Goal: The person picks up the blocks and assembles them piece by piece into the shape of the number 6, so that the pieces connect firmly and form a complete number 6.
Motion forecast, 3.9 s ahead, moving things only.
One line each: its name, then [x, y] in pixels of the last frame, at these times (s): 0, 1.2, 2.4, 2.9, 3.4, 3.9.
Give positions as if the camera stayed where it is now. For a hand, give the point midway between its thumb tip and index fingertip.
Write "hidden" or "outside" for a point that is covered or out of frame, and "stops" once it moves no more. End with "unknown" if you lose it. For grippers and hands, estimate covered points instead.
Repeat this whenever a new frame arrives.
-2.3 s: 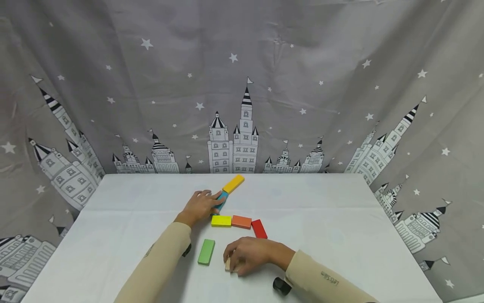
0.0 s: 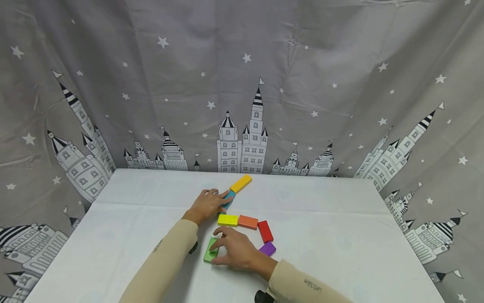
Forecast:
green block: [212, 249] [213, 248] [220, 256] stops
right hand: [202, 257] [198, 259] [209, 267] [210, 268] [210, 265] [214, 262]

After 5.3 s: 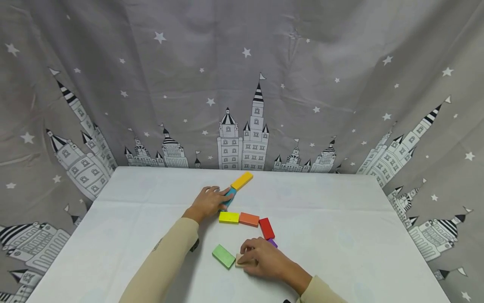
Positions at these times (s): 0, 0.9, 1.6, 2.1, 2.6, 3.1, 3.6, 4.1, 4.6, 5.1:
green block: [224, 257] [224, 257] [224, 257] [224, 257] [225, 259] [227, 258] [223, 254] [215, 242] [208, 233] [207, 228]
left hand: [222, 201] [223, 201] [223, 206] [219, 238] [215, 256] [217, 261] [214, 258] [205, 245] [199, 235] [198, 230]

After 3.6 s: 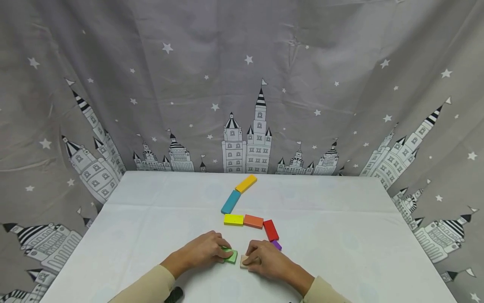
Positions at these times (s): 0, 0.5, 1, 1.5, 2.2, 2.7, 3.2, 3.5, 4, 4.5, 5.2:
green block: [228, 255] [220, 243] [213, 234] [212, 229] [210, 230] [213, 225] [217, 222] stops
left hand: [219, 258] [211, 246] [205, 235] [204, 231] [202, 233] [205, 229] [209, 227] [211, 225] stops

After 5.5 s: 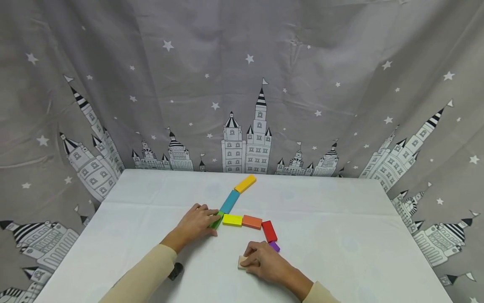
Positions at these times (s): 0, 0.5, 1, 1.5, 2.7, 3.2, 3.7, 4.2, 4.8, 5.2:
natural wood block: [244, 263] [244, 263] [244, 262] [244, 263] [241, 264] [238, 264] [228, 262] [219, 258] [212, 253] [209, 248]
left hand: [211, 225] [214, 219] stops
right hand: [234, 267] [234, 266] [234, 265] [234, 266] [231, 268] [227, 267] [216, 265] [207, 260] [200, 254] [198, 250]

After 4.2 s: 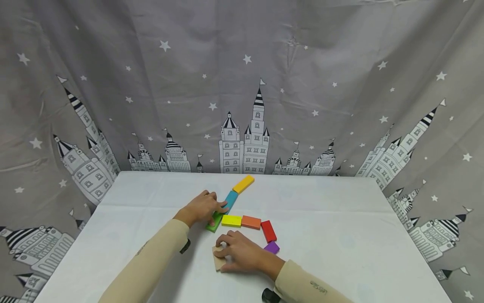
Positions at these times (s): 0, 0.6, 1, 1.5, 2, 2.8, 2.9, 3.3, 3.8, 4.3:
natural wood block: [219, 259] [211, 254] [208, 249] [208, 246] [209, 245] stops
right hand: [207, 261] [199, 256] [197, 251] [197, 248] [198, 246] [198, 246] [198, 247] [215, 246] [249, 257] [255, 258]

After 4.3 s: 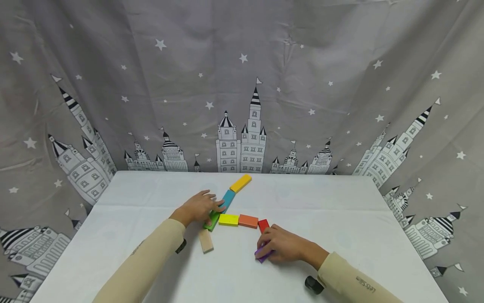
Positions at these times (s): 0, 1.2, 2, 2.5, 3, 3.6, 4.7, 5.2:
purple block: [263, 254] [251, 258] [248, 263] [239, 264] [236, 264] [228, 262] [211, 255] [207, 254]
right hand: [252, 256] [241, 265] [242, 271] [233, 271] [231, 271] [224, 269] [206, 265] [202, 265]

